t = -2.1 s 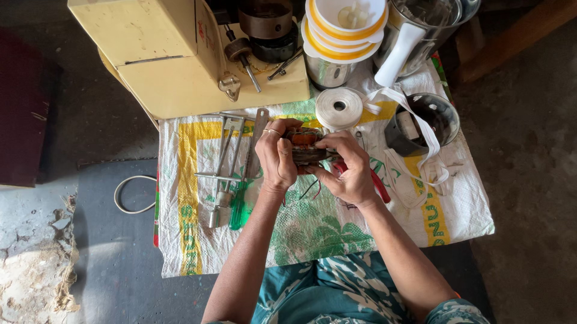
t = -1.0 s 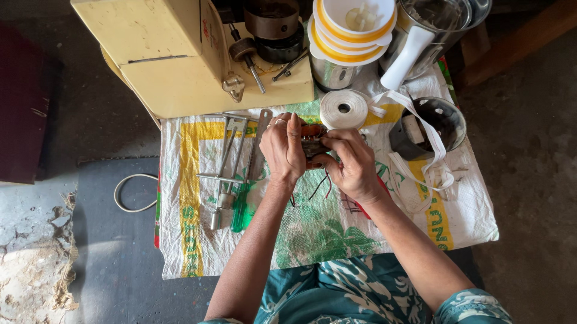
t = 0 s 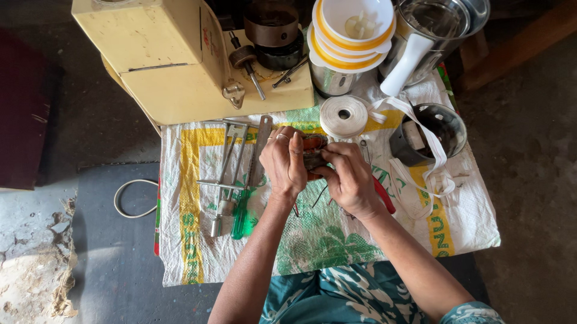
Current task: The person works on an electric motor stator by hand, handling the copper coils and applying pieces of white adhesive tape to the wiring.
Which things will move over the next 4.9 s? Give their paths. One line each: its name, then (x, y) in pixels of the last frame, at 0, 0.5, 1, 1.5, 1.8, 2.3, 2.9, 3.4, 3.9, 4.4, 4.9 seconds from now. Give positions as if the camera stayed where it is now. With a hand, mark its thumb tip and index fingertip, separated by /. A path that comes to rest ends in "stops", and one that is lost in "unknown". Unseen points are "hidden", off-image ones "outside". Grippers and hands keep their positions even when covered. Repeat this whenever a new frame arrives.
left hand: (298, 132)/(298, 140) (295, 134)/(298, 137) (299, 148)/(301, 140) (301, 149)/(305, 139) (302, 147)/(305, 140) (286, 145)/(293, 140) (298, 151)/(299, 142) (299, 149)/(299, 142) (297, 141)/(297, 142) (284, 126)/(293, 132) (292, 126)/(295, 136)
right hand: (322, 164)/(326, 155) (329, 164)/(325, 153) (324, 165)/(325, 159) (326, 166)/(325, 161) (326, 166)/(325, 160) (322, 160)/(323, 149) (317, 157)/(322, 144) (314, 154)/(325, 148) (317, 153)/(316, 151) (321, 164)/(323, 146) (314, 163)/(319, 149)

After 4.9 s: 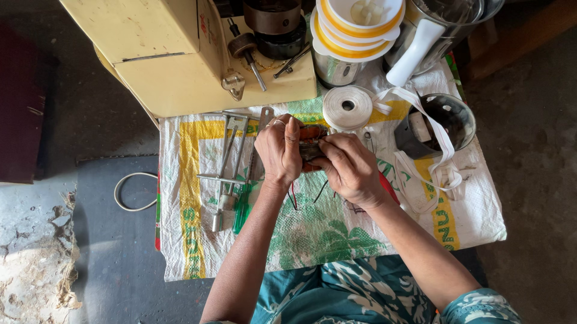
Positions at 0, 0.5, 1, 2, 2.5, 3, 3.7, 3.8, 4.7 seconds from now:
left hand: (294, 120)/(297, 130) (297, 121)/(295, 134) (299, 116)/(293, 134) (295, 121)/(290, 138) (298, 121)/(294, 132) (298, 121)/(293, 133) (297, 124)/(295, 132) (297, 122)/(295, 135) (307, 128)/(303, 131)
right hand: (317, 158)/(322, 144) (319, 163)/(327, 138) (318, 159)/(330, 136) (323, 158)/(335, 139) (325, 159)/(336, 140) (324, 159)/(334, 141) (323, 158)/(326, 137) (320, 156)/(321, 137) (330, 152)/(328, 144)

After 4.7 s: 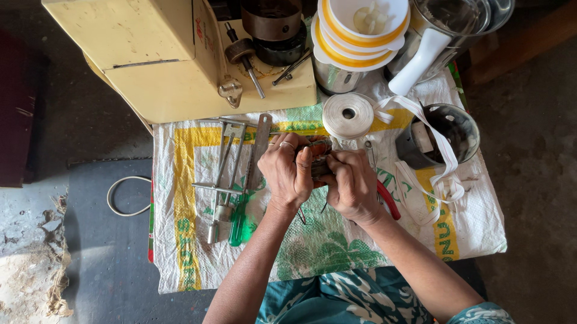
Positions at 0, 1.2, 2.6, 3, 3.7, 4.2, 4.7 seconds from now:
motor stator with copper coils: (314, 161) (303, 169) (303, 173) (302, 172) (302, 173) (301, 172) (303, 166)
left hand: (310, 146)/(305, 146) (315, 191)/(299, 155) (307, 189)/(299, 165) (307, 190)/(303, 167) (306, 189)/(303, 168) (307, 189)/(304, 169) (300, 183)/(286, 147)
right hand: (333, 168)/(331, 160) (313, 190)/(325, 169) (326, 194)/(322, 175) (331, 194)/(323, 175) (330, 189)/(321, 177) (335, 186)/(324, 177) (339, 182)/(324, 160)

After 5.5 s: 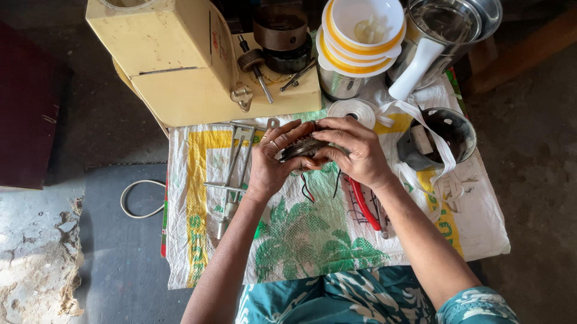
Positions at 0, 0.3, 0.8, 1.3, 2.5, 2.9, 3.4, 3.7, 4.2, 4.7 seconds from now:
left hand: (314, 165)/(305, 123) (316, 160)/(308, 120) (320, 162)/(313, 121) (317, 164)/(309, 124) (305, 158)/(301, 122) (309, 157)/(305, 121) (319, 173)/(307, 118) (317, 174)/(315, 128) (321, 174)/(321, 128) (313, 179)/(314, 132)
right hand: (317, 154)/(316, 133) (327, 149)/(321, 126) (326, 148)/(328, 124) (319, 150)/(324, 127) (321, 149)/(326, 129) (322, 151)/(322, 129) (326, 163)/(326, 140) (328, 158)/(329, 143) (339, 155)/(332, 147) (333, 164)/(328, 147)

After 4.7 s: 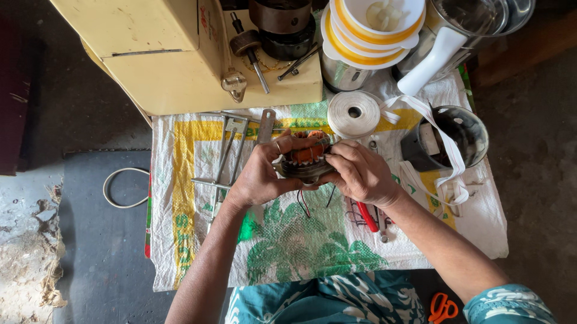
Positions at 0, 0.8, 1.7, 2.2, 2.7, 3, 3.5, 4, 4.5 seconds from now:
left hand: (314, 192)/(317, 138) (310, 195)/(314, 144) (307, 165)/(309, 152) (310, 161)/(310, 151) (315, 157)/(313, 150) (313, 157)/(313, 151) (313, 157)/(315, 152) (304, 158)/(311, 150) (303, 194)/(302, 142)
right hand: (336, 171)/(332, 154) (338, 172)/(328, 159) (335, 168)/(330, 159) (334, 168)/(329, 159) (332, 169)/(330, 159) (333, 167)/(331, 156) (335, 169)/(332, 159) (335, 170)/(328, 157) (324, 179)/(328, 159)

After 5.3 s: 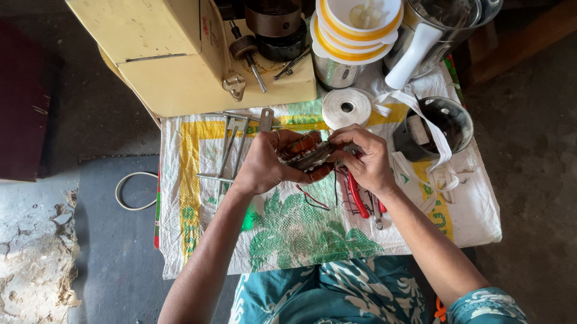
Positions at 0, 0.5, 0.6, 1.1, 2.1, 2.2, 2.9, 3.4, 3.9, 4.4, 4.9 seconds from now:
left hand: (312, 182)/(308, 141) (314, 173)/(313, 135) (315, 180)/(312, 137) (318, 183)/(314, 137) (318, 174)/(314, 134) (316, 174)/(313, 133) (317, 171)/(313, 129) (320, 173)/(315, 134) (312, 185)/(311, 131) (309, 172)/(295, 127) (307, 176)/(298, 131)
right hand: (330, 154)/(333, 144) (325, 159)/(328, 140) (323, 163)/(324, 144) (323, 166)/(325, 148) (318, 170)/(323, 146) (319, 165)/(323, 146) (322, 159)/(322, 144) (322, 161)/(323, 144) (338, 159)/(329, 147) (320, 164)/(319, 146) (318, 161)/(319, 145)

